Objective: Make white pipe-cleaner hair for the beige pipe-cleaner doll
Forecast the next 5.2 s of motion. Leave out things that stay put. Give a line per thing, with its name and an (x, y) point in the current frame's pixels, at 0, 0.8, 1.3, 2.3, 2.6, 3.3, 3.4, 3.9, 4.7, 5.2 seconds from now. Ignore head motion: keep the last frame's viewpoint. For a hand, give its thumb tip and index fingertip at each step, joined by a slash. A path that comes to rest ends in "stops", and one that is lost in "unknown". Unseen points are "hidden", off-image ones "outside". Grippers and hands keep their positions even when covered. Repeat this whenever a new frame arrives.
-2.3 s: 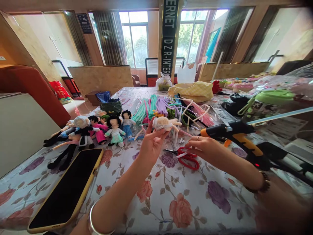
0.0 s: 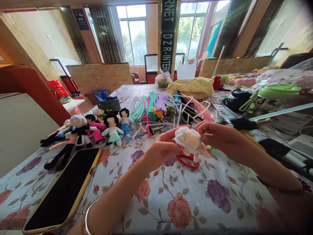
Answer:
left hand: (182, 148)/(189, 128) (182, 142)/(186, 131) (184, 139)/(186, 130) (189, 146)/(188, 126) (191, 147)/(189, 125) (187, 143)/(187, 126) stops
right hand: (199, 136)/(198, 139) (200, 133)/(199, 137) (204, 135)/(202, 139) (205, 143)/(201, 144) (205, 143)/(200, 145) (206, 144)/(199, 132) (206, 146)/(197, 134) (204, 153)/(199, 137) (204, 154)/(197, 137) (204, 154)/(195, 137)

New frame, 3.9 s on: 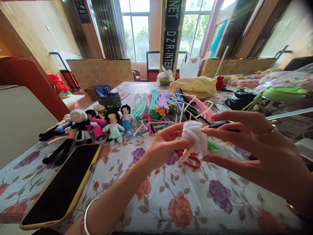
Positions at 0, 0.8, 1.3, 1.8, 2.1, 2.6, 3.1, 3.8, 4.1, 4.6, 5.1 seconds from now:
left hand: (194, 142)/(193, 125) (194, 143)/(195, 126) (193, 141)/(194, 125) (192, 141)/(194, 127) (192, 141)/(195, 128) (194, 143)/(196, 129) (195, 145)/(197, 129) (188, 133)/(191, 120) (188, 132)/(192, 123) (195, 139)/(193, 121) (198, 145)/(194, 124)
right hand: (209, 152)/(205, 136) (209, 154)/(203, 136) (209, 153)/(201, 136) (207, 150)/(202, 135) (207, 150)/(203, 135) (207, 149)/(203, 134) (210, 148)/(204, 135) (201, 146)/(195, 130) (198, 152)/(193, 128) (198, 147)/(194, 129) (197, 151)/(194, 131)

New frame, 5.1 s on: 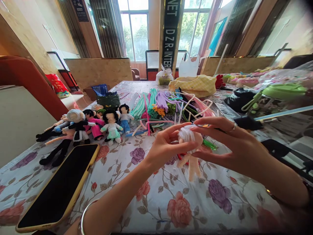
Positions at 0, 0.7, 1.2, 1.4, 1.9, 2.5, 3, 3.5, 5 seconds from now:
beige pipe-cleaner doll: (191, 141) (189, 134) (191, 138) (191, 139) (191, 138) (194, 141) (196, 143) (195, 135) (179, 124)
left hand: (197, 145)/(193, 124) (198, 150)/(191, 121) (197, 152)/(196, 128) (194, 152)/(195, 132) (193, 153)/(198, 146) (190, 156)/(205, 153) (196, 162)/(198, 132) (191, 152)/(201, 147) (183, 130)/(164, 117)
right hand: (196, 150)/(193, 131) (199, 148)/(198, 126) (198, 143)/(195, 123) (197, 145)/(195, 124) (196, 150)/(198, 130) (199, 155)/(200, 131) (200, 159)/(204, 135) (198, 148)/(198, 128) (198, 129)/(193, 123)

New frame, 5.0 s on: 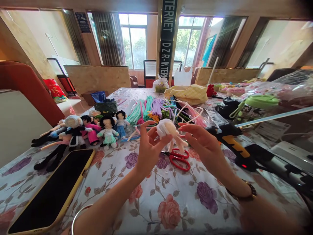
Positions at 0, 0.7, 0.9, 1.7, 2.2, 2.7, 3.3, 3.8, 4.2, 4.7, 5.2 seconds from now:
beige pipe-cleaner doll: (169, 131) (168, 134) (169, 134) (171, 136) (172, 136) (170, 134) (172, 135) stops
left hand: (172, 136)/(156, 124) (171, 135)/(161, 123) (171, 135)/(165, 123) (165, 129)/(168, 127) (170, 138)/(168, 127) (168, 138)/(165, 127) (172, 141)/(167, 123) (168, 135)/(169, 123) (167, 134)/(169, 124) (176, 149)/(168, 127) (178, 152)/(170, 127)
right hand: (185, 135)/(181, 130) (177, 141)/(177, 143) (178, 141)/(178, 143) (177, 141)/(179, 141) (179, 140)/(182, 140) (178, 145)/(179, 140) (176, 145)/(179, 133) (177, 146)/(179, 136) (175, 147)/(178, 135) (183, 144)/(177, 142) (179, 146)/(174, 143)

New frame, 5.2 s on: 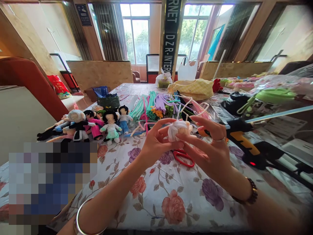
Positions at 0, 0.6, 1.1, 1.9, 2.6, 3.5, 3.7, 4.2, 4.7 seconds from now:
beige pipe-cleaner doll: (179, 131) (183, 136) (185, 137) (185, 141) (185, 140) (186, 141) (186, 141) (186, 138) (185, 137)
left hand: (184, 147)/(175, 122) (188, 151)/(181, 126) (189, 154)/(184, 130) (184, 152)/(185, 135) (187, 152)/(185, 134) (184, 150)/(187, 134) (186, 151)/(188, 135) (190, 152)/(183, 129) (188, 148)/(179, 123)
right hand: (185, 141)/(180, 138) (195, 138)/(192, 141) (185, 141)/(184, 126) (187, 143)/(184, 132) (189, 143)/(184, 129) (190, 144)/(183, 130) (191, 144)/(183, 132) (192, 142)/(184, 123) (195, 141)/(188, 130)

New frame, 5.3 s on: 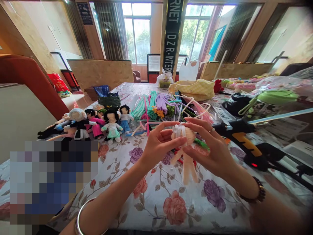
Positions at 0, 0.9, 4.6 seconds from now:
beige pipe-cleaner doll: (185, 139) (185, 139) (169, 140)
left hand: (188, 140)/(181, 126) (178, 131)/(181, 123) (173, 133)/(174, 129)

